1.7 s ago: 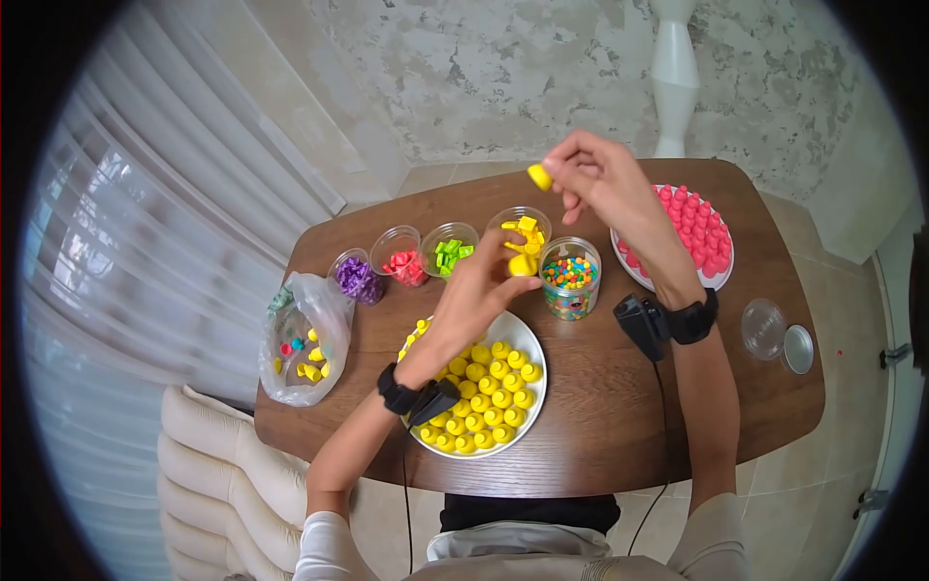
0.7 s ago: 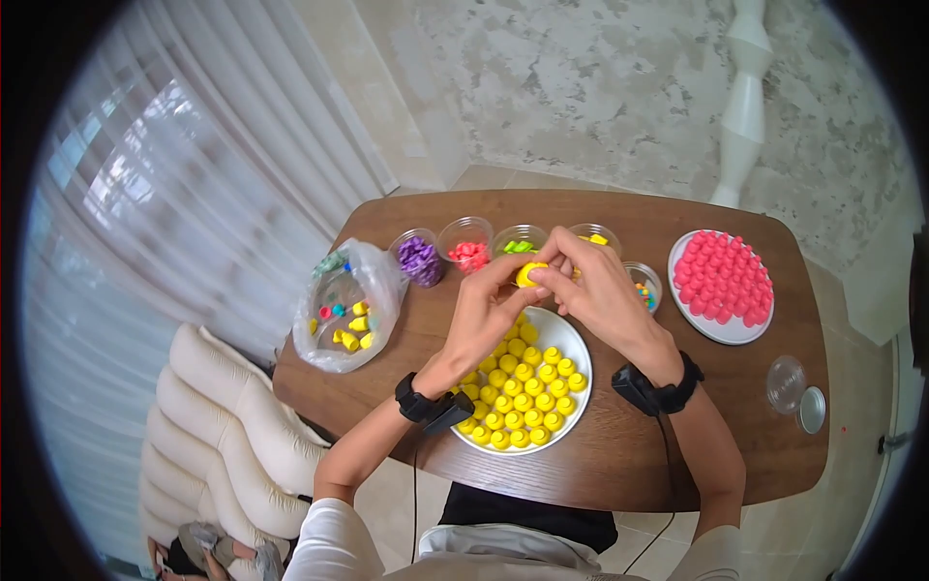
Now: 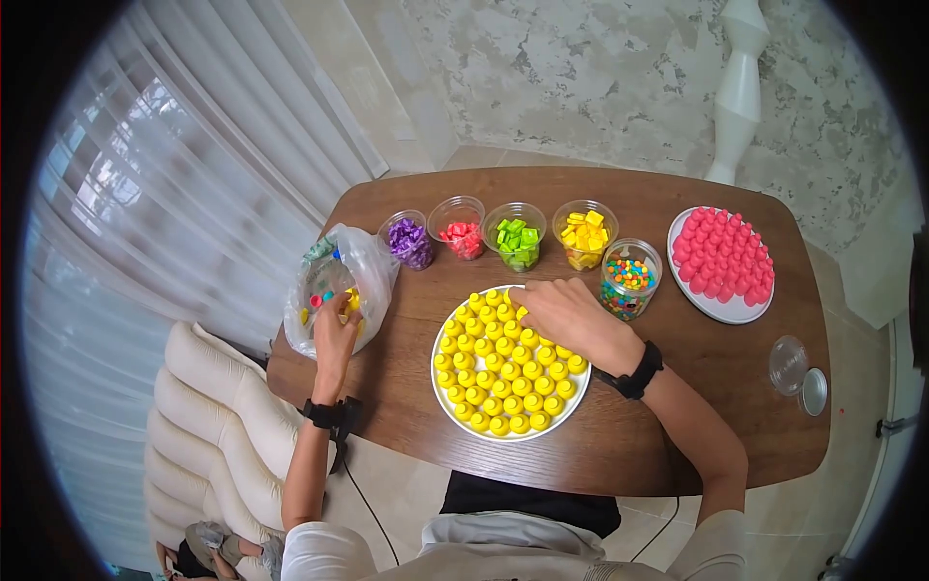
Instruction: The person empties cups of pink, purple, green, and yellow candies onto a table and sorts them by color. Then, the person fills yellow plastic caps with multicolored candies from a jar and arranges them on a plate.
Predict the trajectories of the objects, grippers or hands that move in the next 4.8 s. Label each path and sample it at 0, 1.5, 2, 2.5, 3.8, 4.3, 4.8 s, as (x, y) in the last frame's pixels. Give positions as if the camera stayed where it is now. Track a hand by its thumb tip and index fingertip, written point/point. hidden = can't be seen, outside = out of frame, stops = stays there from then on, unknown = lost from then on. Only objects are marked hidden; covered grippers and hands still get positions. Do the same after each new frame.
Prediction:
yellow capsule lid: hidden (551, 239) (564, 221) (637, 153) (527, 258) (350, 309) hidden
yellow capsule base: hidden hidden (540, 312) (615, 257) (515, 268) (345, 314) hidden
yellow capsule lid: (551, 333) (551, 333) (551, 333) (551, 333) (551, 333) (551, 333) (553, 313)
yellow capsule base: (551, 340) (551, 340) (551, 340) (551, 340) (551, 340) (551, 340) (553, 321)
left hand: (354, 313)/(347, 296) (534, 325)/(535, 308) (537, 328)/(543, 308) (614, 276)/(623, 249) (527, 282)/(523, 254) (355, 320)/(345, 304) (468, 311)/(469, 285)
right hand: (526, 319)/(525, 301) (559, 232)/(563, 232) (573, 215)/(577, 217) (652, 150)/(648, 154) (531, 266)/(545, 247) (536, 316)/(544, 302) (547, 304)/(555, 294)

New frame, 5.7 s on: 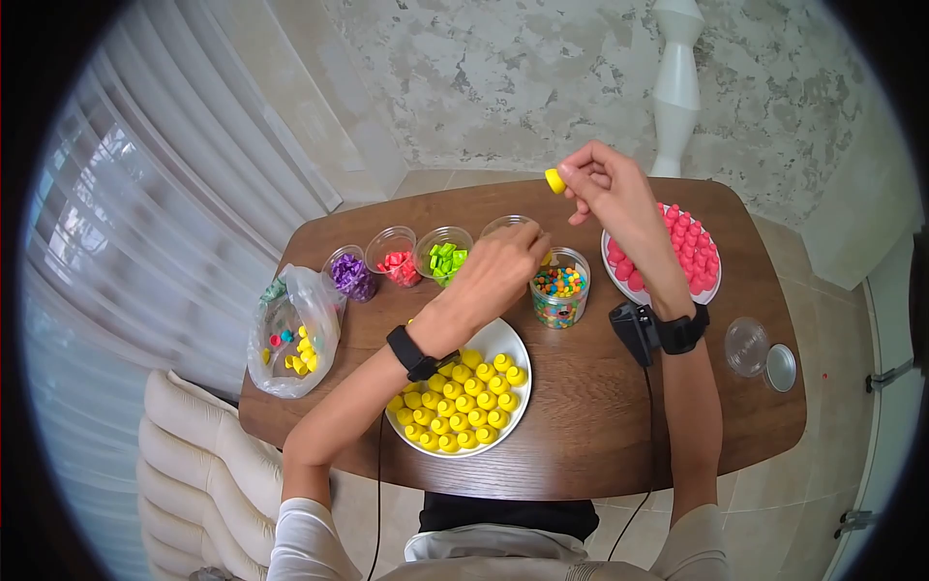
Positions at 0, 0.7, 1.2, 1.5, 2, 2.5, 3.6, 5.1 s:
yellow capsule lid: (555, 180) (463, 264) (322, 312) (308, 352) hidden hidden hidden hidden
yellow capsule base: (547, 259) (455, 273) (316, 319) (302, 359) hidden hidden hidden hidden
yellow capsule lid: (472, 356) (472, 356) (472, 356) (467, 338) (457, 303) (530, 195) (454, 266) hidden
yellow capsule base: (472, 362) (472, 362) (472, 362) (465, 346) (451, 314) (510, 268) (442, 275) hidden
yellow capsule lid: (502, 360) (502, 360) (502, 360) (502, 360) (502, 360) (502, 360) (502, 360) (470, 273)
yellow capsule base: (502, 366) (502, 366) (502, 366) (502, 366) (502, 366) (502, 366) (502, 366) (469, 286)
left hand: (527, 263)/(545, 237) (473, 280)/(468, 268) (330, 321)/(320, 310) (312, 365)/(299, 348) (451, 338)/(448, 306) (524, 286)/(516, 260) (464, 285)/(462, 256) (481, 298)/(484, 275)
right hand: (561, 168)/(560, 176) (466, 259)/(478, 255) (461, 316)/(462, 300) (468, 356)/(472, 345) (460, 298)/(466, 296) (535, 179)/(534, 191) (453, 262)/(471, 256) (469, 257)/(481, 262)

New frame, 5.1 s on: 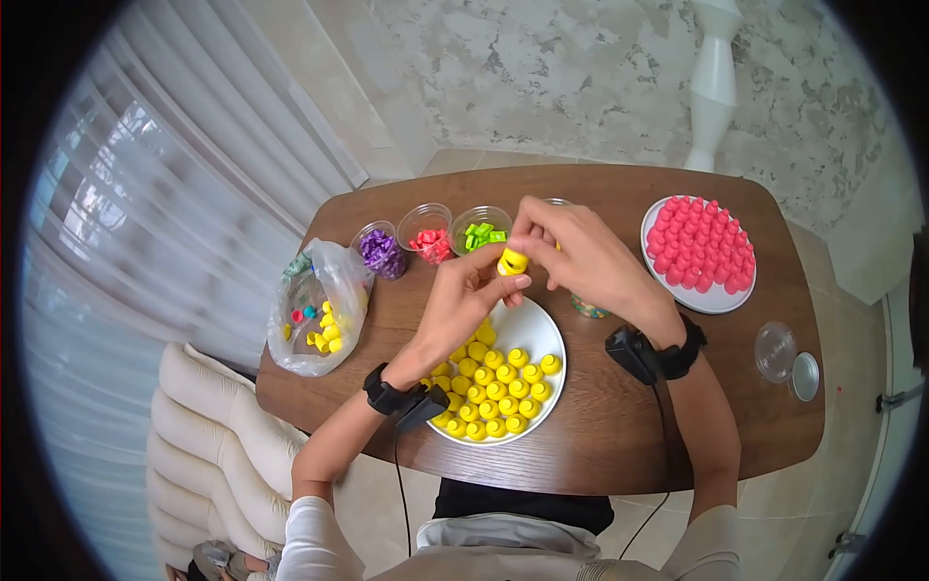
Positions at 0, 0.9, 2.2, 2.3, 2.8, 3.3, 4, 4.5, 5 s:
yellow capsule lid: (515, 256) (536, 210) hidden hidden hidden hidden hidden hidden hidden
yellow capsule base: (508, 269) (522, 225) hidden hidden hidden hidden hidden hidden hidden
yellow capsule lid: (550, 363) (550, 363) (544, 359) (544, 346) (512, 272) (588, 171) (523, 224) (490, 267) (317, 320)
yellow capsule base: (549, 369) (549, 369) (543, 367) (543, 355) (502, 282) (578, 251) (515, 236) (481, 276) (314, 327)
left hand: (523, 282)/(526, 258) (542, 233)/(530, 212) (324, 316)/(311, 309) (326, 305)/(312, 293) (520, 298)/(522, 274) (575, 266)/(581, 239) (538, 247)/(536, 222) (500, 288)/(488, 269) (325, 332)/(313, 324)
right hand: (516, 239)/(528, 245) (546, 198)/(551, 197) (541, 354)/(538, 339) (548, 343)/(543, 332) (522, 274)/(525, 264) (593, 152)/(598, 164) (532, 214)/(548, 208) (492, 268)/(509, 254) (497, 328)/(492, 312)

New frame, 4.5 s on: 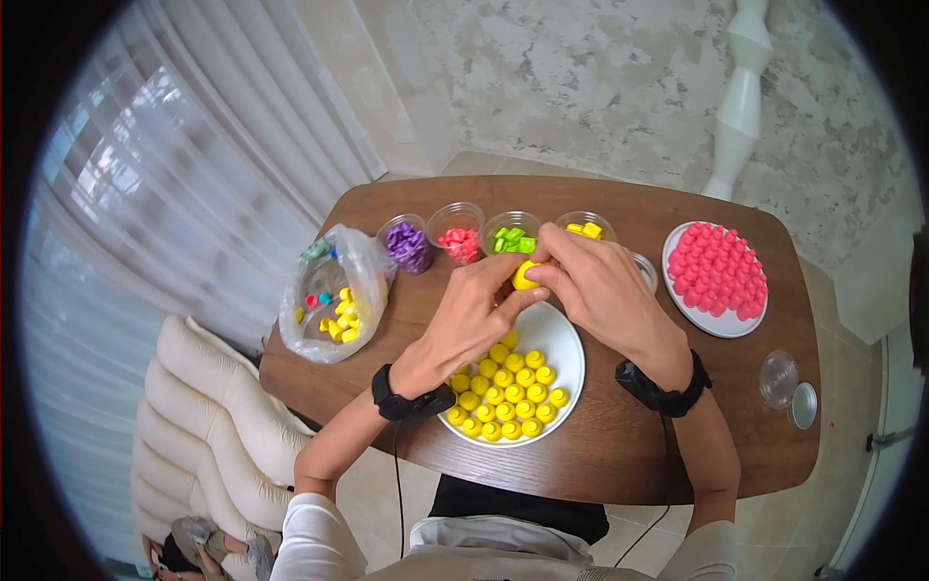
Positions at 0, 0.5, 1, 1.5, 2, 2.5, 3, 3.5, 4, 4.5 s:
yellow capsule lid: (531, 272) (336, 307) hidden hidden hidden hidden hidden hidden hidden hidden
yellow capsule base: (523, 279) (332, 313) hidden hidden hidden hidden hidden hidden hidden hidden
yellow capsule lid: hidden hidden (518, 314) (558, 242) (637, 175) (560, 229) (479, 288) hidden hidden hidden
yellow capsule base: hidden (509, 337) (516, 323) (539, 267) (620, 258) (550, 235) (464, 295) hidden hidden hidden
yellow capsule lid: (534, 357) (534, 357) (534, 357) (534, 357) (534, 357) (534, 357) (534, 357) (533, 358) (529, 307) (627, 187)
yellow capsule base: (534, 363) (534, 363) (534, 363) (534, 363) (534, 363) (534, 363) (534, 363) (531, 362) (523, 317) (585, 271)
left hand: (539, 293)/(526, 273) (342, 319)/(330, 311) (443, 319)/(440, 290) (556, 283)/(555, 254) (606, 267)/(621, 242) (567, 248)/(564, 221) (479, 300)/(474, 285) (343, 316)/(331, 309) (518, 335)/(518, 307) (596, 291)/(593, 263)
right hand: (537, 272)/(554, 260) (523, 332)/(519, 316) (520, 318)/(516, 300) (567, 230)/(569, 227) (650, 165)/(645, 170) (572, 227)/(583, 221) (513, 288)/(526, 273) (534, 365)/(533, 345) (532, 301)/(539, 292) (635, 178)/(629, 185)

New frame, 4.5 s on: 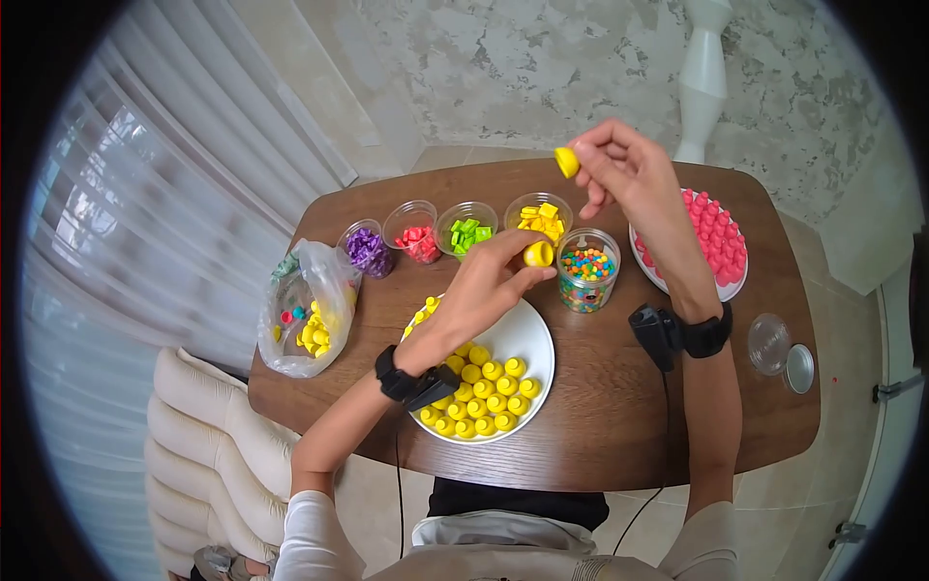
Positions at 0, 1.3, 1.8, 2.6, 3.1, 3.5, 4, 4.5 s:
yellow capsule lid: (566, 161) (457, 274) hidden hidden hidden hidden hidden hidden
yellow capsule base: (539, 254) (446, 285) hidden hidden hidden hidden hidden hidden
yellow capsule lid: (515, 366) (515, 366) (513, 365) (505, 269) (591, 136) (543, 183) (495, 258) (302, 314)
yellow capsule base: (515, 372) (515, 372) (512, 370) (497, 283) (510, 250) (520, 224) (483, 266) (299, 321)
left hand: (550, 275)/(545, 245) (464, 293)/(456, 266) (312, 341)/(299, 324) (515, 299)/(515, 279) (561, 257)/(567, 237) (533, 241)/(523, 221) (500, 280)/(493, 261) (311, 321)/(302, 316)
right hand: (569, 149)/(566, 158) (465, 283)/(470, 264) (516, 372)/(511, 353) (511, 258)/(519, 255) (605, 128)/(600, 135) (556, 178)/(565, 174) (493, 261)/(501, 242) (483, 322)/(482, 307)

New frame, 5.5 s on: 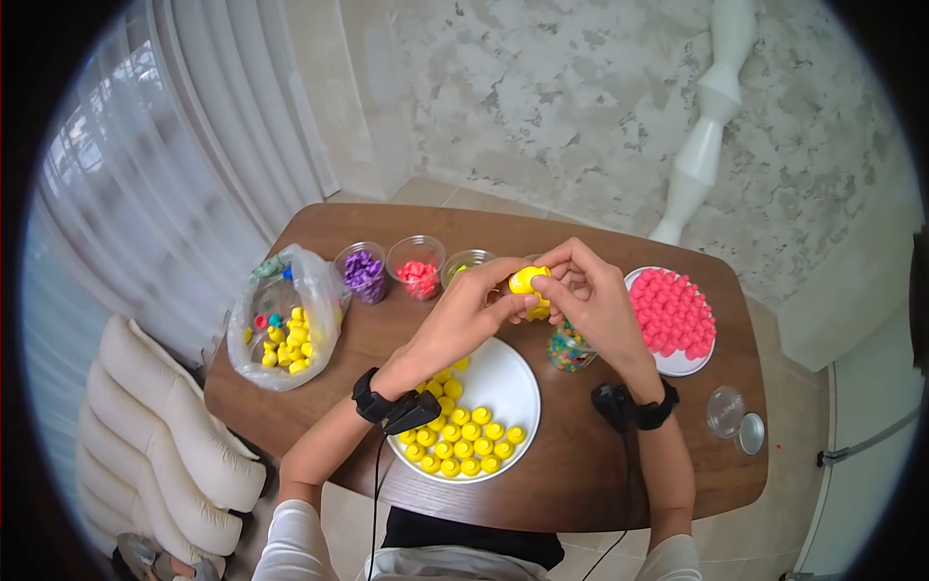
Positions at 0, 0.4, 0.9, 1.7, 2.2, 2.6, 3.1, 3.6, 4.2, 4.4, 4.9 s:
yellow capsule lid: (537, 276) (595, 247) (594, 240) (562, 264) (401, 277) hidden hidden hidden hidden hidden hidden
yellow capsule base: (521, 283) (542, 276) (576, 318) (543, 265) (384, 282) (280, 348) hidden hidden hidden hidden hidden
yellow capsule lid: hidden hidden hidden hidden (441, 357) (441, 357) (459, 345) (518, 276) (567, 256) (590, 243) (646, 221)
yellow capsule base: hidden hidden hidden hidden (440, 361) (440, 361) (463, 355) (519, 297) (497, 315) stops
left hand: (534, 300)/(538, 273) (547, 294)/(554, 268) (568, 329)/(580, 303) (548, 277)/(554, 248) (396, 296)/(388, 269) (285, 356)/(276, 340) (416, 313)/(418, 291) (514, 299)/(519, 271) (478, 308)/(480, 298) (480, 315)/(480, 306) (567, 257)/(571, 257)
right hand: (536, 280)/(538, 275) (597, 238)/(598, 245) (602, 231)/(603, 235) (565, 262)/(570, 257) (514, 307)/(515, 281) (467, 363)/(462, 347) (466, 357)/(467, 340) (517, 288)/(522, 286) (577, 262)/(580, 259) (597, 252)/(597, 249) (651, 228)/(653, 231)

